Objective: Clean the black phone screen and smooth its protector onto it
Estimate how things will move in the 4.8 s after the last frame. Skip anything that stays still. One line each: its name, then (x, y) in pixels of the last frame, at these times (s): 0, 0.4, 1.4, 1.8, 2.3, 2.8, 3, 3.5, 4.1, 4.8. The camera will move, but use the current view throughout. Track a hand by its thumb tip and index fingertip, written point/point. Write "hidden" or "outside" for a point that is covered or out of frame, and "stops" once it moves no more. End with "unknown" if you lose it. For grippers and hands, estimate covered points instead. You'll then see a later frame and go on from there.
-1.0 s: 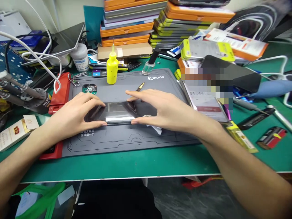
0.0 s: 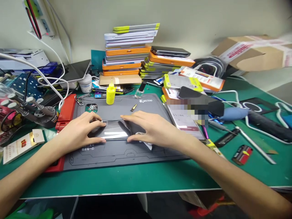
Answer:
right hand: (126, 140)/(121, 117) (129, 139)/(128, 120) (130, 137)/(126, 118) (133, 136)/(128, 121) (143, 133)/(127, 122) (141, 140)/(132, 126) (138, 145)/(133, 130) (140, 153)/(142, 142) (138, 153)/(131, 136) (133, 156)/(123, 138)

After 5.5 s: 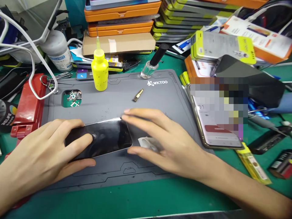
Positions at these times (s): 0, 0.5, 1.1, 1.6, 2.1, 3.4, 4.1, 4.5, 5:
small white cleaning wipe: (148, 144) (148, 144) (148, 144) (148, 144) (148, 144) hidden (134, 151) (132, 144) (143, 136)
left hand: (89, 156)/(86, 138) (85, 154)/(91, 134) (89, 160)/(89, 137) (91, 161)/(89, 138) (92, 152)/(90, 123) (92, 153)/(95, 117) (4, 103)/(73, 112) outside/(71, 106) (87, 156)/(84, 136)
right hand: (129, 152)/(124, 123) (128, 147)/(124, 123) (127, 148)/(124, 132) (124, 152)/(119, 133) (122, 160)/(114, 127) (132, 169)/(117, 140) (138, 161)/(144, 149) (135, 154)/(139, 143) (165, 158)/(150, 132)

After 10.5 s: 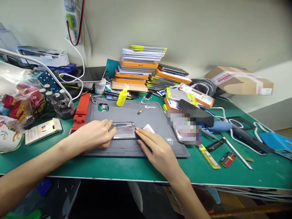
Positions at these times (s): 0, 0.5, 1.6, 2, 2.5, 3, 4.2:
left hand: (105, 134)/(111, 129) (105, 134)/(112, 128) (114, 135)/(119, 121) (118, 134)/(119, 118) (108, 136)/(107, 116) (107, 136)/(106, 116) (107, 135)/(109, 124)
right hand: (140, 141)/(136, 132) (141, 139)/(136, 131) (142, 146)/(137, 135) (135, 141)/(136, 128) (130, 139)/(133, 125) (137, 148)/(136, 134) (153, 136)/(151, 136)

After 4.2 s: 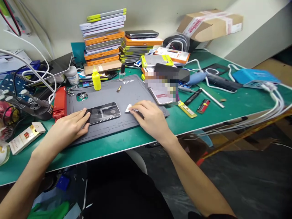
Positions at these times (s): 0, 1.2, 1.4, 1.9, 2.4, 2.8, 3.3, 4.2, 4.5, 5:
left hand: (88, 125)/(89, 114) (86, 123)/(90, 114) (85, 123)/(90, 114) (86, 123)/(90, 114) (86, 122)/(90, 114) (87, 123)/(91, 115) (87, 124)/(91, 115) (78, 114)/(83, 105) (75, 117)/(83, 108) (78, 118)/(85, 110)

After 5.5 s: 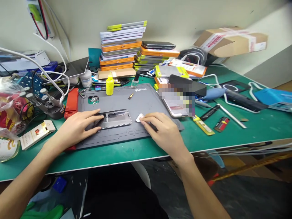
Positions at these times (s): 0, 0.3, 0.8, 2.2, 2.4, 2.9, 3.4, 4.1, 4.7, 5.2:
left hand: (100, 128)/(102, 117) (99, 127)/(102, 117) (99, 126)/(103, 117) (99, 127)/(104, 117) (99, 127)/(104, 118) (99, 127)/(104, 118) (100, 127)/(104, 118) (98, 126)/(104, 117) (98, 127)/(104, 118) (87, 118)/(94, 108)
right hand: (143, 122)/(142, 121) (144, 120)/(143, 121) (146, 120)/(144, 120) (146, 121)/(144, 120) (145, 121)/(144, 121) (145, 121)/(143, 121) (145, 121)/(144, 120) (149, 118)/(147, 120) (148, 119)/(147, 121) (141, 117)/(142, 118)

